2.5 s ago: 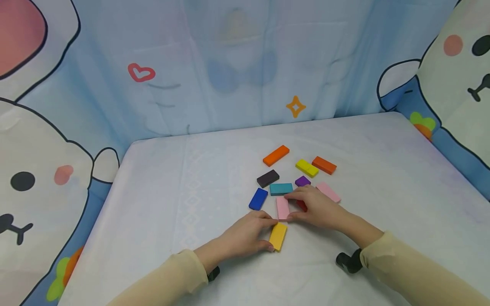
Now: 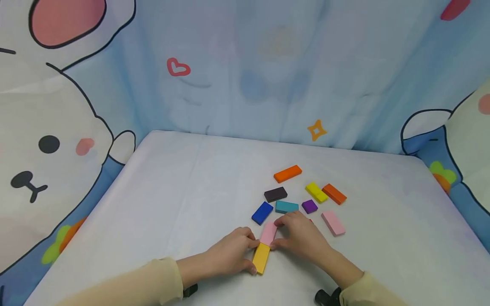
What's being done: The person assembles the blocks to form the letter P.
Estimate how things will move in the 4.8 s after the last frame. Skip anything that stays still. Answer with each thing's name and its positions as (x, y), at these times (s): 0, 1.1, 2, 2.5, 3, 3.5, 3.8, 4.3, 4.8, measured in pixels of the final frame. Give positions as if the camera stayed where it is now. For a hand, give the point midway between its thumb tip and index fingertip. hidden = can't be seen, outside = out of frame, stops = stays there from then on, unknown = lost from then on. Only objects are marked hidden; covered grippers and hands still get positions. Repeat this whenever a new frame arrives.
golden yellow block: (261, 258) (231, 256) (209, 250) (192, 250) (179, 252) (173, 252) stops
pink block: (268, 234) (238, 230) (214, 225) (198, 224) (184, 226) (179, 226) stops
dark blue block: (263, 212) (259, 207) (254, 207) stops
left hand: (273, 254) (243, 252) (221, 247) (205, 246) (192, 248) (187, 247) stops
right hand: (285, 233) (256, 230) (234, 224) (217, 223) (204, 224) (199, 224) stops

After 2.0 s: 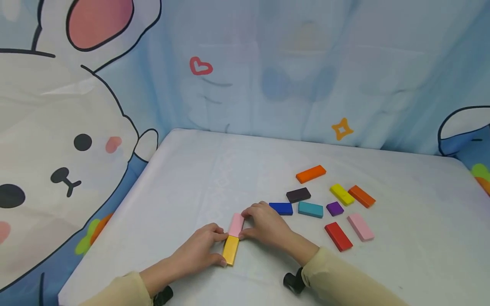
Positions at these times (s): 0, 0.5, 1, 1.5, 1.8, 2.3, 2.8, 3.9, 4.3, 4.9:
golden yellow block: (230, 250) (214, 248) (201, 250) (195, 250) stops
pink block: (236, 224) (219, 223) (205, 225) (201, 224) stops
left hand: (242, 247) (227, 246) (214, 246) (209, 246) (208, 245) (208, 245) (208, 246) (208, 240) (211, 230) (212, 233)
right hand: (255, 224) (238, 222) (225, 223) (220, 223) (220, 223) (220, 223) (220, 223) (224, 218) (234, 215) (260, 206)

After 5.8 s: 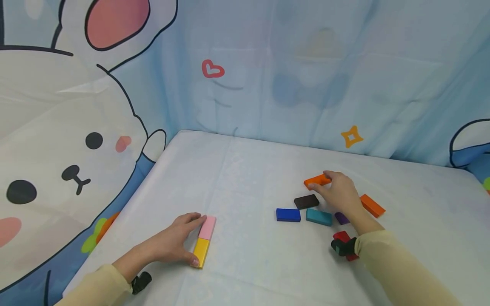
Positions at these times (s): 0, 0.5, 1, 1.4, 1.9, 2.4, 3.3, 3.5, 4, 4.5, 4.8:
bright orange block: (318, 181) (319, 180) (318, 180) (317, 180) (300, 181) (278, 184) (244, 195) (239, 196) (225, 198) (220, 200) (216, 201)
right hand: (329, 178) (335, 181) (333, 187) (330, 188) (315, 184) (295, 185) (261, 193) (255, 194) (242, 196) (237, 198) (233, 199)

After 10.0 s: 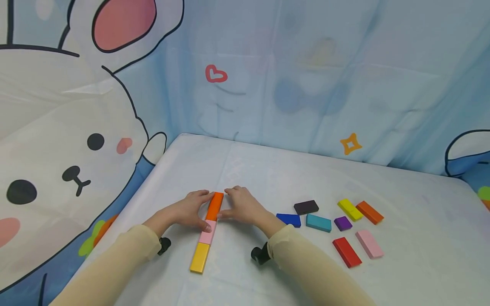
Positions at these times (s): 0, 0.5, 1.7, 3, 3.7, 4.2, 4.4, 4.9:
dark brown block: (306, 207) (306, 207) (307, 208) (305, 204) (303, 203) (283, 197) (276, 196) (273, 195)
right hand: (235, 202) (259, 195) (318, 204) (319, 204) (319, 204) (299, 196) (292, 195) (290, 192)

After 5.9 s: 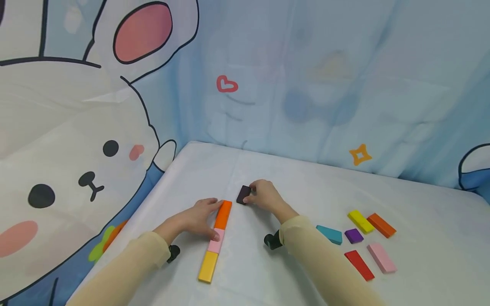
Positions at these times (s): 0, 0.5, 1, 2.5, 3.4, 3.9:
dark brown block: (243, 195) (234, 193) (230, 193) stops
right hand: (261, 192) (250, 191) (247, 191) stops

